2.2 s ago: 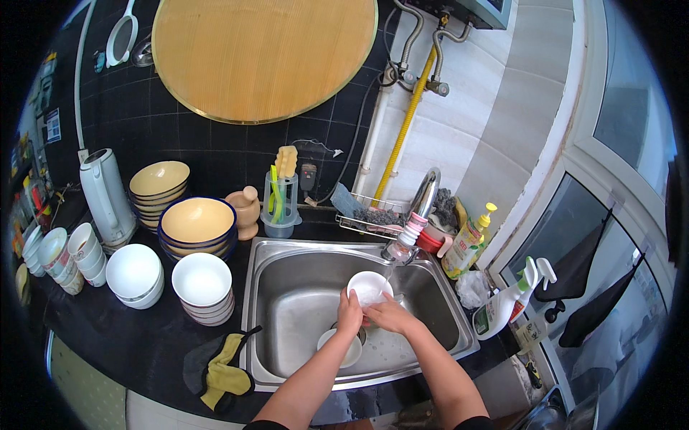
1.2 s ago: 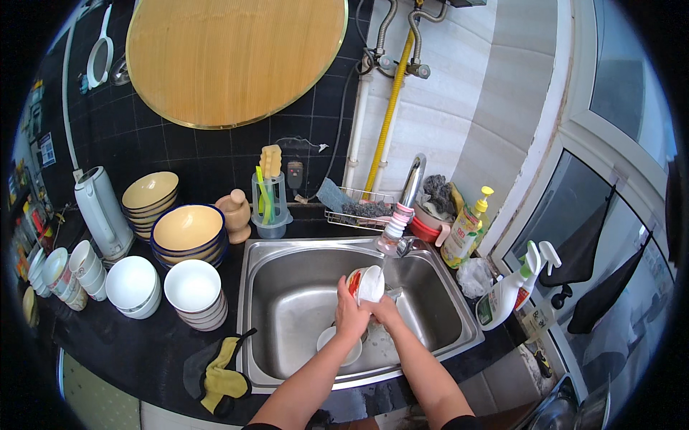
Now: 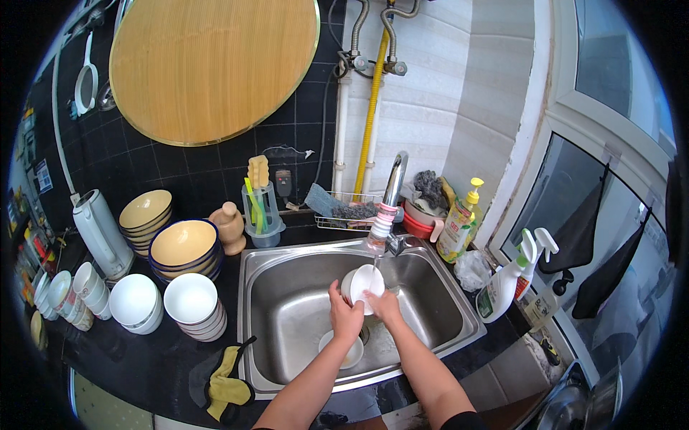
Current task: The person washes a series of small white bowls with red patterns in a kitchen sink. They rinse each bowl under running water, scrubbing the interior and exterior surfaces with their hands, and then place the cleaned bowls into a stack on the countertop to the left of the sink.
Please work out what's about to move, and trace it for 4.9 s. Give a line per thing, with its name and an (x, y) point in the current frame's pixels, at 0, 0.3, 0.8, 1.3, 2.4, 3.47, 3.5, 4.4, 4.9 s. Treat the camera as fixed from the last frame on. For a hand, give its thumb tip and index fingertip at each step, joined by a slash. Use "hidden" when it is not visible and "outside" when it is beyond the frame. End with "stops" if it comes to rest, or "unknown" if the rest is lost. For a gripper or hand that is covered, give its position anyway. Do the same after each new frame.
white bowl with red pattern: (364, 288) (368, 296) (378, 288) (368, 284) (366, 281) (360, 281) (360, 281) (371, 297) (343, 299)
left hand: (359, 301)/(337, 282) (353, 301)/(347, 283) (377, 324)/(386, 303) (368, 297)/(368, 296) (348, 288)/(363, 281) (340, 289)/(346, 294) (339, 288)/(344, 294) (359, 302)/(370, 304) (336, 296)/(323, 289)
right hand: (365, 292)/(369, 297) (374, 288)/(377, 287) (396, 282)/(398, 280) (373, 283)/(382, 270) (390, 277)/(377, 275) (370, 289)/(364, 283) (367, 291)/(362, 286) (402, 282)/(394, 278) (365, 305)/(358, 302)

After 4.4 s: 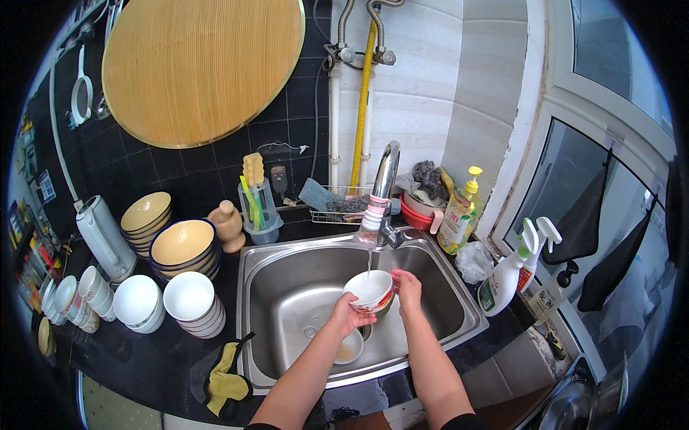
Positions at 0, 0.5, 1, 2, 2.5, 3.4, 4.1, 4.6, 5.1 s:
white bowl with red pattern: (369, 291) (340, 293) (315, 288) (193, 281) (197, 283) (191, 290) stops
white bowl with red pattern: (347, 346) (347, 346) (341, 346) (345, 347) (340, 345) (338, 343) (343, 336) (341, 336) (336, 333)
left hand: (356, 296)/(369, 298) (332, 291)/(319, 284) (311, 305)/(295, 277) (170, 282)/(170, 279) (173, 284)/(173, 279) (302, 334)/(296, 324) (341, 353)/(329, 325) (341, 352)/(331, 322) (339, 347)/(330, 322)
right hand: (401, 275)/(392, 271) (364, 299)/(357, 297) (354, 336)/(363, 330) (360, 324)/(355, 317) (358, 328)/(357, 322) (355, 332)/(358, 333) (361, 335)/(362, 337) (361, 335)/(365, 326) (340, 350)/(342, 344)

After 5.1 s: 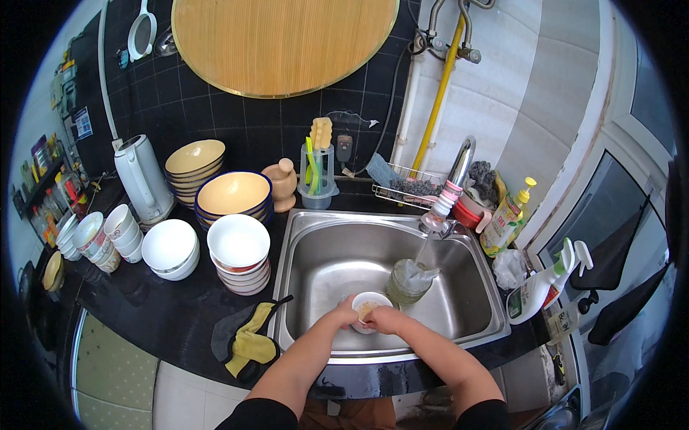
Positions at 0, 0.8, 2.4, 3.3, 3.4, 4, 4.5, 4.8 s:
white bowl with red pattern: (370, 310) (401, 272) (403, 257) (397, 267) (398, 267) (388, 267) (399, 275) (396, 278)
white bowl with pink flowers: (364, 328) (373, 317) stops
left hand: (363, 324)/(359, 299) (347, 290)/(347, 286) (386, 269)/(392, 268) (390, 269)/(384, 269) (389, 268)/(384, 270) (379, 271)/(372, 266) (393, 282)/(380, 264) (392, 286)/(372, 265)
right hand: (366, 328)/(368, 323) (424, 264)/(416, 266) (428, 258)/(419, 253) (405, 273)/(403, 268) (401, 277)/(399, 271) (397, 292)/(390, 275) (405, 276)/(413, 274) (399, 278)/(407, 277)

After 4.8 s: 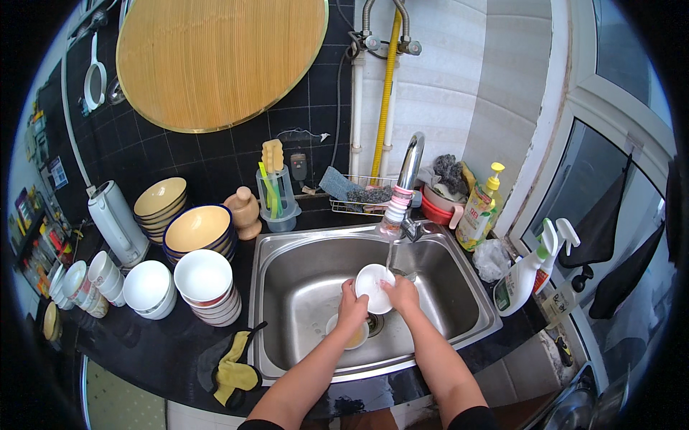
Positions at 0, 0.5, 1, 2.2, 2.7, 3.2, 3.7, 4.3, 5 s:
white bowl with red pattern: (375, 288) (367, 278) (374, 285) (380, 299) (365, 285) (366, 282) (378, 281) (378, 283) (396, 263)
left hand: (371, 298)/(348, 280) (369, 296)/(346, 276) (372, 299)/(352, 278) (374, 310)/(368, 295) (361, 298)/(354, 289) (357, 283)/(353, 283) (369, 295)/(367, 282) (367, 289)/(356, 270) (373, 288)/(367, 266)
right hand: (379, 288)/(387, 285) (372, 294)/(382, 294) (375, 287)/(387, 285) (377, 276)/(381, 276) (395, 279)/(393, 268) (373, 295)/(376, 283) (390, 287)/(387, 291) (387, 288)/(385, 289) (408, 265)/(408, 256)

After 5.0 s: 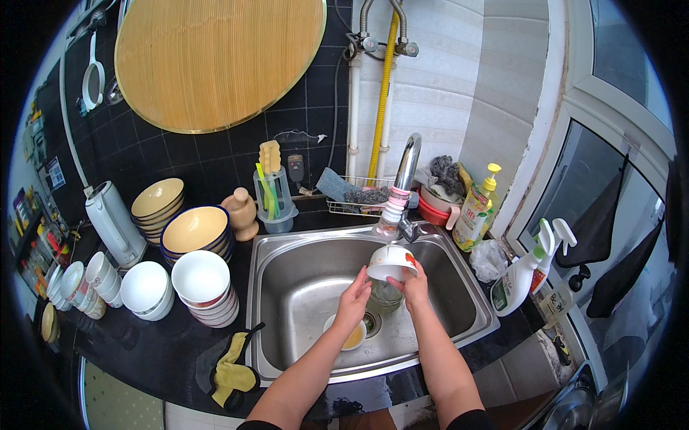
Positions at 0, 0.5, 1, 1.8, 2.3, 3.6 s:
white bowl with red pattern: (392, 263) (374, 261) (368, 266) (383, 274) (375, 292) (380, 279)
left hand: (370, 289)/(363, 267) (362, 287)/(347, 266) (363, 287)/(355, 271) (371, 290)/(359, 270) (365, 299)/(363, 290) (373, 307)/(376, 297)
right hand: (404, 265)/(404, 257) (389, 272)/(392, 250) (385, 279)/(386, 253) (397, 272)/(395, 260) (388, 285)/(395, 281) (398, 271)/(402, 271)

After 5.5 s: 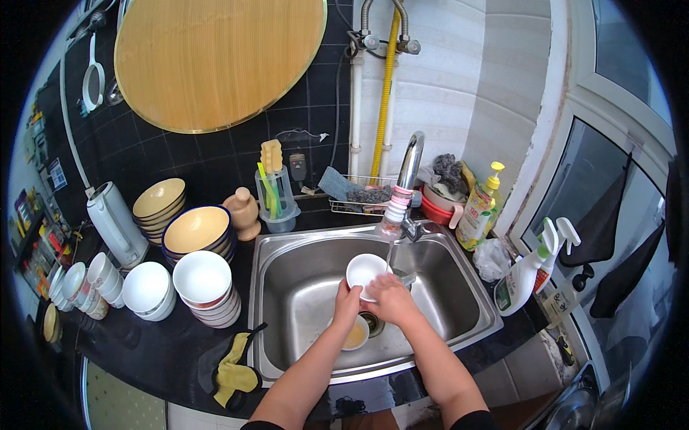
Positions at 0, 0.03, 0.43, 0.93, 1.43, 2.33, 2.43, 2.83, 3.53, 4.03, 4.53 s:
white bowl with red pattern: (367, 276) (370, 277) (366, 278) (378, 298) (349, 284) (276, 254) (248, 247) (206, 263) stops
white bowl with pink flowers: (352, 333) (352, 333) (352, 333) (352, 333) (352, 333) (352, 333) (352, 333) (352, 333) (348, 331) (352, 333) (356, 301)
left hand: (361, 285)/(357, 279) (362, 286)/(358, 279) (357, 286)/(358, 282) (363, 294)/(370, 301) (340, 296)/(332, 267) (249, 256)/(250, 241) (222, 247)/(227, 233) (188, 258)/(183, 255) (191, 271)/(181, 264) (193, 261)/(178, 258) (179, 243)/(160, 241)
right hand: (368, 301)/(367, 289) (368, 300)/(368, 288) (389, 282)/(383, 270) (389, 283)/(388, 284) (370, 288)/(363, 290) (371, 297)/(368, 293) (372, 298)/(369, 295) (374, 301)/(372, 297) (371, 318)/(374, 314) (371, 326)/(374, 322) (369, 299)/(367, 309)

